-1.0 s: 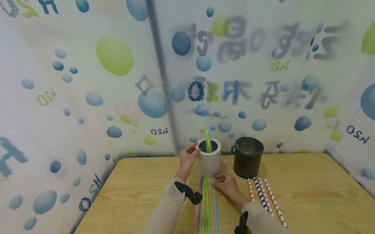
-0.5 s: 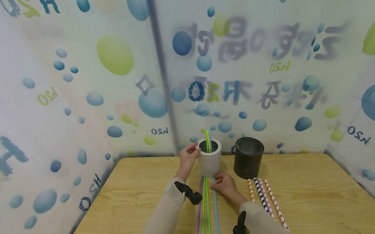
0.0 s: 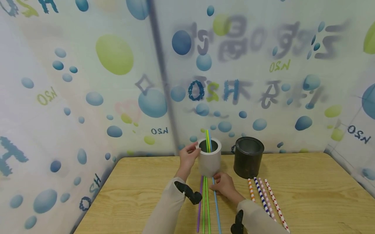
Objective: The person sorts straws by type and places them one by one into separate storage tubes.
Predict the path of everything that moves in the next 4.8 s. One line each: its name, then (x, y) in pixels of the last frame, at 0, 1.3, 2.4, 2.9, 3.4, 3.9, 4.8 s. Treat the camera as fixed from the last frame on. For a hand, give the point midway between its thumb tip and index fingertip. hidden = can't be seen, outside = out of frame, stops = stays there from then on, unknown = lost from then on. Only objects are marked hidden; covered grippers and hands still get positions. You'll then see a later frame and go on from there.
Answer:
blue plastic straw: (217, 206) (220, 201) (222, 180) (221, 163) (221, 148) (220, 134) (219, 133)
right hand: (210, 183) (214, 177) (216, 153) (216, 139) (218, 124) (219, 112) (217, 113)

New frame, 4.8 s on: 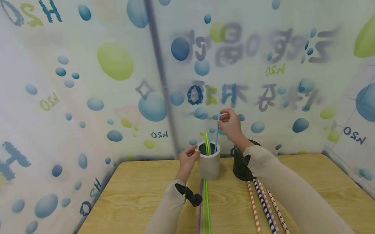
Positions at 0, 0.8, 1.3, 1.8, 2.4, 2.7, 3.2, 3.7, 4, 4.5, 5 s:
blue plastic straw: (217, 135) (215, 143) (211, 144) stops
right hand: (215, 116) (211, 133) (208, 137) (208, 136) (209, 138) (213, 142) (213, 158) (207, 178) (207, 182) (205, 188) (204, 189)

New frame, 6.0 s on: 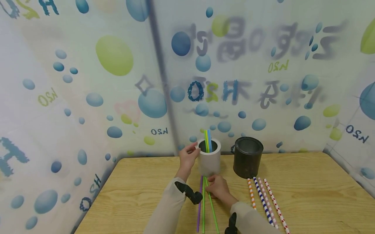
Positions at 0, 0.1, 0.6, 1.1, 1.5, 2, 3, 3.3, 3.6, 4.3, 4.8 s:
green plastic straw: (212, 205) (212, 205) (212, 205) (216, 205) (219, 202) (220, 194) (223, 174) (223, 160) (222, 143) (220, 125) (216, 133)
right hand: (204, 186) (204, 186) (205, 185) (206, 185) (209, 181) (212, 172) (217, 149) (217, 135) (217, 123) (219, 107) (213, 118)

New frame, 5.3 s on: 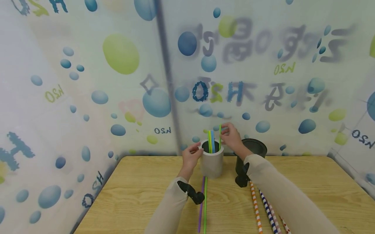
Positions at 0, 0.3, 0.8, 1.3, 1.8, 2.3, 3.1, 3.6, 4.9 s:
right hand: (217, 131) (216, 134) (215, 138) (214, 138) (213, 139) (214, 152) (212, 171) (209, 173) (204, 183)

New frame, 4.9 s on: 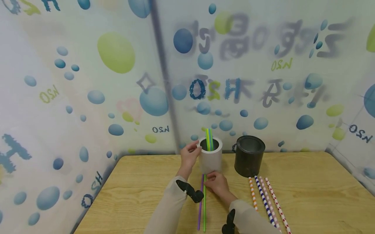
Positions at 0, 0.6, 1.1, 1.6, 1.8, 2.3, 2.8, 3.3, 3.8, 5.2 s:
green plastic straw: (205, 203) (205, 203) (208, 203) (209, 204) (210, 204) (214, 203) (217, 199) (217, 191) (222, 175) (219, 126)
right hand: (203, 181) (203, 182) (203, 182) (203, 182) (203, 182) (203, 181) (207, 176) (211, 166) (217, 151) (218, 107)

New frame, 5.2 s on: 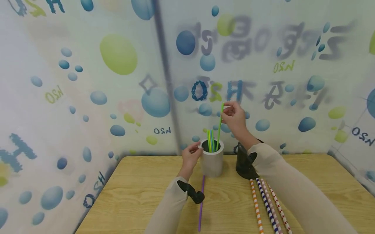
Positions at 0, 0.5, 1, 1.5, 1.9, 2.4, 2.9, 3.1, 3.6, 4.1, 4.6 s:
green plastic straw: (220, 127) (220, 135) (216, 140) stops
right hand: (220, 108) (217, 124) (214, 133) (212, 137) (212, 136) (212, 142) (211, 158) (212, 163) (209, 173) (202, 180) (201, 181)

